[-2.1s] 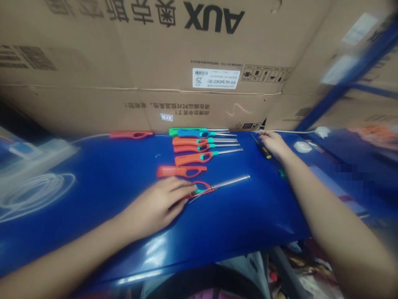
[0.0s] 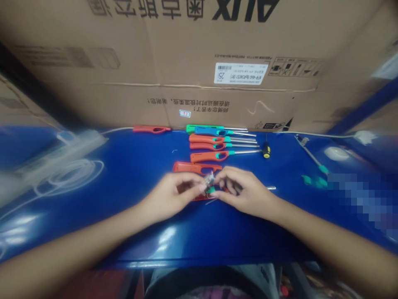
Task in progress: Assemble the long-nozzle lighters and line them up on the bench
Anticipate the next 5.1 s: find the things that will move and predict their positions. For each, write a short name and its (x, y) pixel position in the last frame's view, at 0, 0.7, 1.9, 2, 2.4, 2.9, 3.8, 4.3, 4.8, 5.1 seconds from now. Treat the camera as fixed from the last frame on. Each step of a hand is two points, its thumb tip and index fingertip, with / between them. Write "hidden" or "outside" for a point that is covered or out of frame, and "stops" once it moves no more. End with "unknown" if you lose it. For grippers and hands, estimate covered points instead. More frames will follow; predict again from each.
clear lighter gas cartridge: (207, 181) (206, 182) (206, 181) (206, 183) (207, 187) (207, 186) (208, 187) stops
left hand: (207, 188)/(209, 189) (204, 182)/(205, 190) (203, 181)/(204, 186) (203, 183)/(204, 187) (205, 185)/(205, 191) (205, 185)/(204, 191) (206, 187)/(205, 194) (206, 188)/(209, 191) (206, 190)/(211, 193) (207, 192)/(213, 192)
right hand: (214, 196)/(216, 189) (219, 200)/(212, 200) (216, 191)/(217, 192) (217, 190)/(219, 193) (217, 189)/(218, 192) (219, 188)/(217, 191) (217, 188)/(217, 192) (217, 189)/(218, 193) (217, 189)/(218, 193) (216, 189)/(220, 195)

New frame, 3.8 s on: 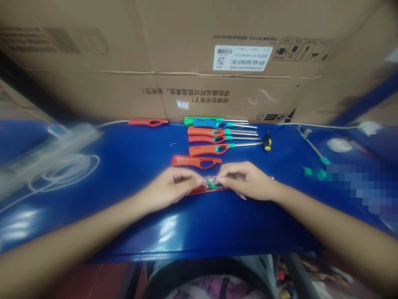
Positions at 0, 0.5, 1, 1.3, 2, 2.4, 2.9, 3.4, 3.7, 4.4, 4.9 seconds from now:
clear lighter gas cartridge: (207, 180) (207, 181) (208, 182) (208, 183) (208, 180) (208, 180) (208, 178) (208, 177) (208, 179) (199, 190) (198, 189)
left hand: (205, 180)/(204, 187) (205, 182)/(208, 185) (205, 184)/(210, 186) (206, 186)/(212, 186) (206, 181)/(212, 182) (208, 181)/(214, 182) (206, 180)/(212, 180) (207, 179)/(212, 181) (208, 180)/(213, 181) (197, 191)/(195, 194) (197, 192)/(199, 192)
right hand: (217, 182)/(217, 185) (217, 182)/(217, 186) (216, 182)/(218, 187) (216, 183)/(220, 189) (214, 177)/(220, 182) (216, 178)/(222, 182) (215, 174)/(214, 179) (215, 175)/(219, 180) (215, 177)/(218, 182) (216, 173)/(213, 174) (220, 188)/(208, 184)

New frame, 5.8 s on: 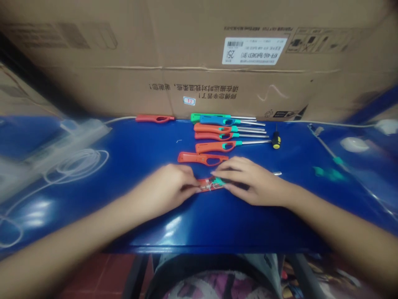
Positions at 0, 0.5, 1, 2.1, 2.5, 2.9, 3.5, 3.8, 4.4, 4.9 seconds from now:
orange long-nozzle lighter body: (213, 183) (214, 182) (214, 182) (220, 180) stops
orange lighter casing half: (202, 159) (202, 159) (202, 159) (202, 159) (202, 159) (202, 159) (202, 159) (202, 159) (216, 160) (217, 167)
left hand: (200, 189)/(204, 190) (199, 189)/(204, 188) (200, 189)/(206, 187) (208, 193)/(225, 187) (205, 192)/(225, 186) (203, 190)/(223, 186) (202, 189)/(224, 187) (205, 188)/(224, 186) (205, 185)/(212, 181) (204, 176)/(212, 163)
right hand: (227, 188)/(212, 179) (227, 187)/(230, 187) (229, 186)/(230, 187) (233, 186)/(231, 188) (233, 185)/(230, 189) (233, 185)/(230, 188) (231, 185)/(229, 187) (231, 183)/(227, 184) (235, 168)/(238, 167) (234, 160)/(228, 157)

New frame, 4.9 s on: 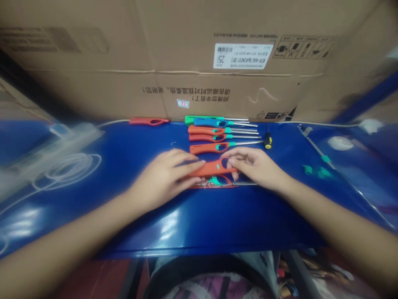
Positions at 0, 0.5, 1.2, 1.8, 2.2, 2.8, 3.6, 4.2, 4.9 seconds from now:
orange long-nozzle lighter body: (215, 183) (214, 184) (211, 183) (214, 181) (215, 174) (213, 180) (211, 175) (205, 164) (209, 169)
orange lighter casing half: (210, 169) (206, 179) (205, 182) (209, 180) (210, 173) (205, 180) (204, 175) (199, 165) (201, 170)
left hand: (198, 178)/(205, 165) (190, 184)/(198, 177) (191, 188)/(198, 181) (199, 188)/(195, 185) (199, 180)/(198, 178) (203, 189)/(207, 180) (201, 185)/(203, 175) (194, 174)/(196, 166) (196, 179)/(198, 172)
right hand: (227, 161)/(222, 159) (220, 187)/(214, 174) (222, 189)/(213, 179) (220, 184)/(222, 179) (222, 178)/(225, 174) (220, 187)/(214, 177) (225, 177)/(223, 172) (248, 156)/(245, 151) (299, 169)/(303, 163)

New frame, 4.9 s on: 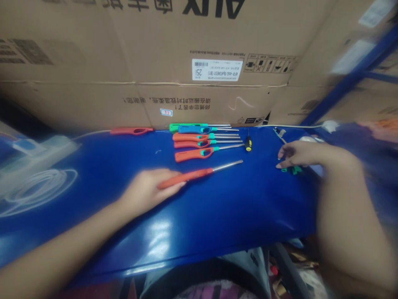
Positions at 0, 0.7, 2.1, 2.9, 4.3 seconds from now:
orange long-nozzle lighter body: (194, 175) (192, 169) (195, 182) (204, 178) (199, 188)
orange lighter casing half: (187, 177) (183, 171) (186, 184) (197, 179) (197, 187)
black and yellow screwdriver: (248, 144) (248, 144) (248, 144) (247, 144) (188, 148)
small green nozzle collar: (284, 169) (251, 149) (215, 181) (223, 172) hidden
left hand: (182, 186)/(184, 179) (182, 179)/(181, 174) (188, 191)/(185, 195) (184, 188)/(189, 176) (190, 198)/(194, 184)
right hand: (277, 168)/(280, 163) (252, 150)/(243, 150) (215, 185)/(211, 183) (236, 148)/(234, 144) (192, 148)/(187, 146)

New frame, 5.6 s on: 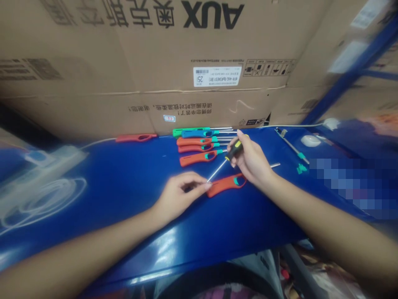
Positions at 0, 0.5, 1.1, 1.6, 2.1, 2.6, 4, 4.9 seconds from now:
black and yellow screwdriver: (233, 152) (234, 152) (235, 152) (237, 154) (233, 156) (228, 159) stops
left hand: (210, 186)/(210, 187) (211, 187)/(211, 190) (211, 190)/(211, 192) (214, 200)/(214, 201) (216, 204)/(216, 206) (214, 199)/(215, 180) (210, 196)/(213, 188) (211, 195)/(213, 191)
right hand: (237, 127)/(232, 145) (238, 127)/(233, 145) (238, 127)/(233, 147) (233, 142)/(231, 154) unknown

